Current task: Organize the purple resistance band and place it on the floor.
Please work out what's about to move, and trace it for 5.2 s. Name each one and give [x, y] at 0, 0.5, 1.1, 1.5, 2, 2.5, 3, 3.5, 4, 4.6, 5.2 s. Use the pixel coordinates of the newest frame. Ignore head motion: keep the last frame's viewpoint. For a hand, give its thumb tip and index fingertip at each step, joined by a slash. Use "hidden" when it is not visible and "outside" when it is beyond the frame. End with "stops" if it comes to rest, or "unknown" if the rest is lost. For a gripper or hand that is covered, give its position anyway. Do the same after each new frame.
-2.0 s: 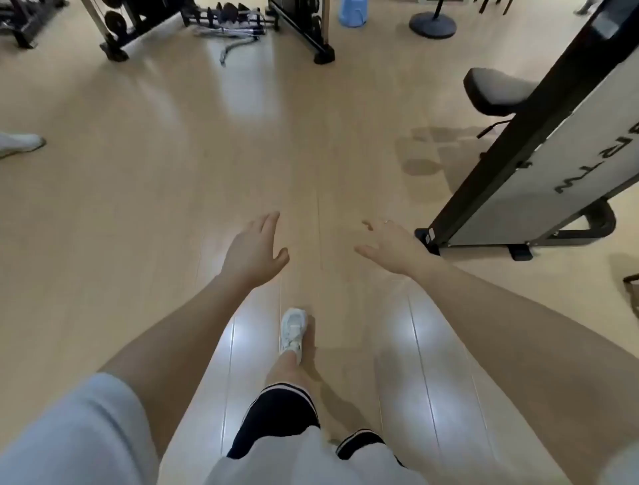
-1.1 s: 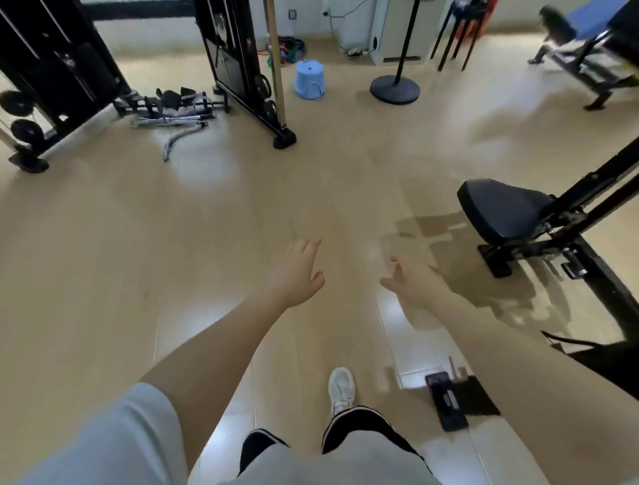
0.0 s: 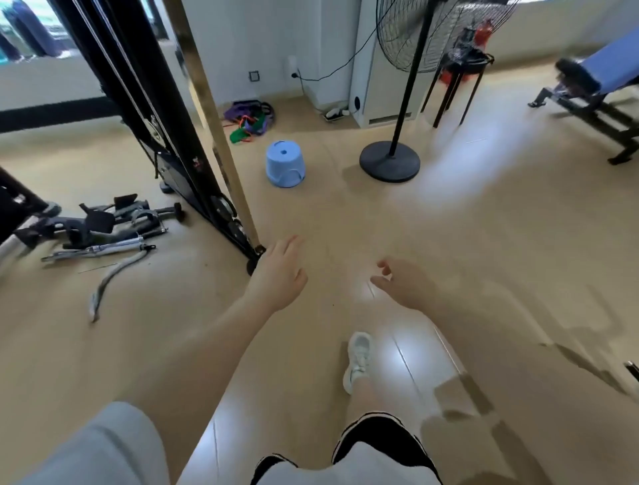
purple resistance band: [254, 116] [254, 116] [254, 116] [254, 116] [254, 116] [254, 116] [254, 116] [254, 116] [247, 113] [248, 95] [249, 96]
orange resistance band: [238, 122] [238, 122] [238, 122] [238, 122] [238, 122] [238, 122] [238, 122] [238, 122] [238, 122] [239, 100] [241, 102]
left hand: [302, 263]/[299, 230] [300, 135]/[294, 118] [277, 67]/[272, 58] [262, 53]/[255, 48] [198, 42]/[188, 41] [190, 19]/[189, 19] [209, 17]/[209, 19] [228, 72]/[229, 74] [241, 109]/[240, 105] [239, 85]/[243, 84] [244, 94]/[248, 87]
right hand: [372, 278]/[379, 265] [341, 136]/[345, 136] [310, 64]/[313, 71] [282, 50]/[284, 57] [224, 51]/[227, 57] [215, 27]/[217, 30] [229, 27]/[232, 33] [240, 79]/[243, 83] [241, 112]/[248, 111] [255, 87]/[254, 85] [250, 89]/[248, 93]

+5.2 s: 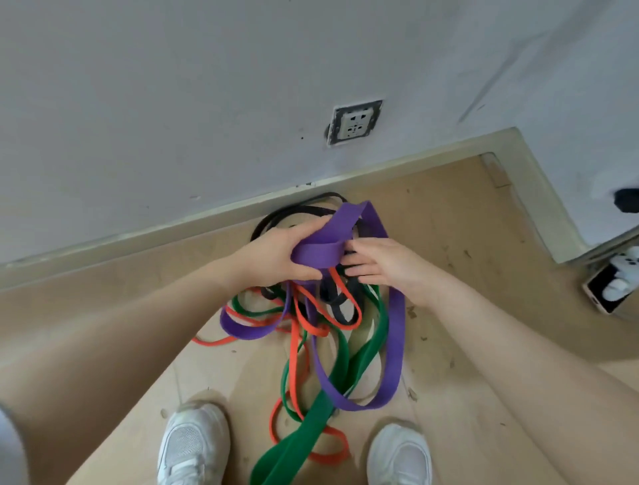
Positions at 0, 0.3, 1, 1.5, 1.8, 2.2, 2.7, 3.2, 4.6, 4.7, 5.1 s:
purple resistance band: [329, 245] [291, 243] [270, 293] [283, 291] [315, 296] [338, 315] outside hidden outside hidden hidden
orange resistance band: [305, 330] [295, 322] [291, 370] [289, 378] [313, 357] [300, 400] outside hidden outside stops
left hand: [320, 274]/[333, 213] [287, 244]/[289, 211] [267, 314]/[238, 281] [278, 297]/[262, 269] [271, 274]/[255, 266] [357, 318]/[353, 306] outside unknown
right hand: [350, 239]/[333, 248] [290, 248]/[272, 213] [255, 315]/[249, 267] [278, 307]/[275, 282] [298, 265]/[300, 267] [333, 270]/[309, 276] [574, 479]/[552, 424] unknown

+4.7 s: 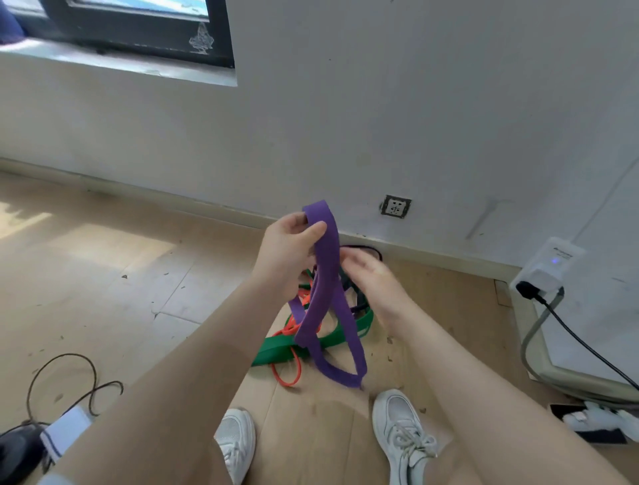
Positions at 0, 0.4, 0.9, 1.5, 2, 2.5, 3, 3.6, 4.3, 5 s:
purple resistance band: [326, 280] [345, 176] [354, 178] [362, 235] [320, 234] [320, 261] [325, 267] [380, 206] [381, 236] [400, 278]
orange resistance band: [290, 335] [290, 335] [313, 305] [321, 311] [315, 305] [301, 327] [305, 369] [323, 440] stops
left hand: [324, 227]/[326, 221] [343, 49]/[343, 47] [292, 43]/[297, 49] [359, 251]/[365, 235] [309, 205]/[310, 206] [306, 171]/[318, 178] [268, 152]/[256, 145] [286, 126]/[251, 116] [362, 210]/[371, 194] [389, 292]/[397, 268]
right hand: [338, 262]/[328, 252] [341, 224]/[346, 191] [387, 203]/[375, 200] [398, 147]/[394, 148] [350, 237]/[354, 222] [362, 190]/[359, 188] [446, 141]/[431, 132] [468, 31]/outside [451, 39]/[447, 31] [452, 99]/[465, 85]

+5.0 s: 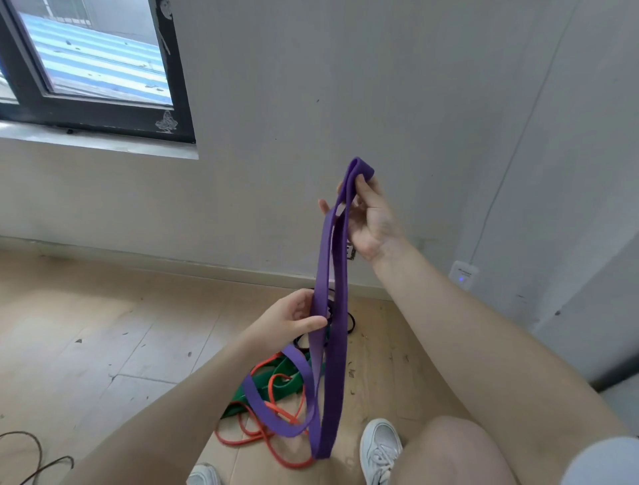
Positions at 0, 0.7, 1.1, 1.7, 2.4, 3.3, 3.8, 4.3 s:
purple resistance band: [329, 305] [289, 307] [278, 264] [280, 294] [296, 291] [315, 294] [291, 266] [288, 296]
left hand: [325, 318]/[331, 298] [298, 313]/[302, 302] [286, 226]/[280, 220] [294, 236]/[288, 231] [294, 279]/[275, 257] [321, 294]/[305, 293] [267, 252]/[264, 247] [306, 239]/[304, 232]
right hand: [348, 178]/[352, 171] [350, 210]/[356, 191] [378, 278]/[369, 273] [281, 245]/[286, 225] [298, 199]/[308, 194] [305, 216]/[319, 211] [343, 272]/[351, 265] [297, 248]/[302, 225]

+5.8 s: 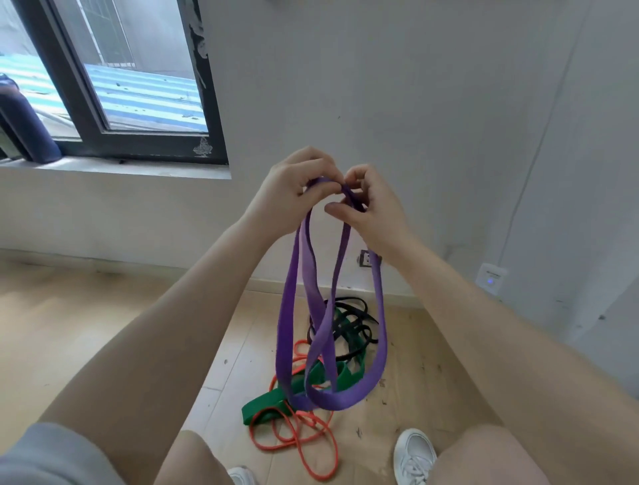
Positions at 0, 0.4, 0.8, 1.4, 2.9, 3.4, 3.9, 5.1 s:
purple resistance band: [319, 295] [346, 285] [351, 285] [338, 296] [328, 312] [331, 278] [331, 289] [299, 324]
left hand: [335, 181]/[342, 180] [331, 258]/[321, 246] [343, 249]/[325, 238] [343, 206]/[336, 200] [339, 252]/[332, 237] [337, 273]/[330, 252] [331, 251]/[326, 243] [249, 288]/[240, 292]
right hand: [324, 203]/[341, 184] [355, 142]/[368, 138] [369, 158]/[388, 156] [358, 217]/[380, 185] [326, 228]/[330, 221] [341, 212]/[337, 201] [339, 250]/[350, 245] [383, 320]/[379, 328]

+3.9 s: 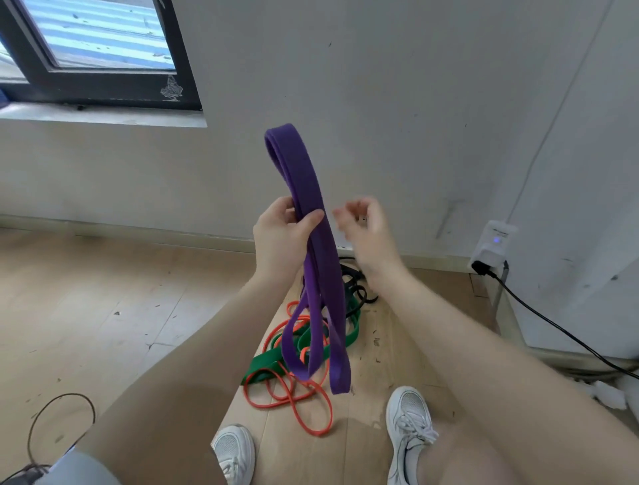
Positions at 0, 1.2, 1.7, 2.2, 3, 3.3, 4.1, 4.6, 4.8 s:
purple resistance band: [319, 255] [286, 292] [268, 296] [300, 239] [294, 266] [296, 274] [311, 266] [307, 269] [304, 259]
left hand: [319, 211]/[313, 201] [229, 253]/[220, 258] [208, 263]/[206, 264] [293, 194]/[290, 190] [284, 204]/[284, 201] [298, 212]/[299, 209] [303, 225]/[320, 218] [286, 224]/[289, 211] [274, 224]/[277, 207]
right hand: [328, 210]/[342, 203] [379, 285]/[374, 294] [392, 332]/[385, 327] [335, 246]/[334, 231] [309, 215]/[311, 191] [300, 213]/[302, 195] [328, 234]/[318, 203] [311, 279]/[317, 273] [324, 267]/[323, 266]

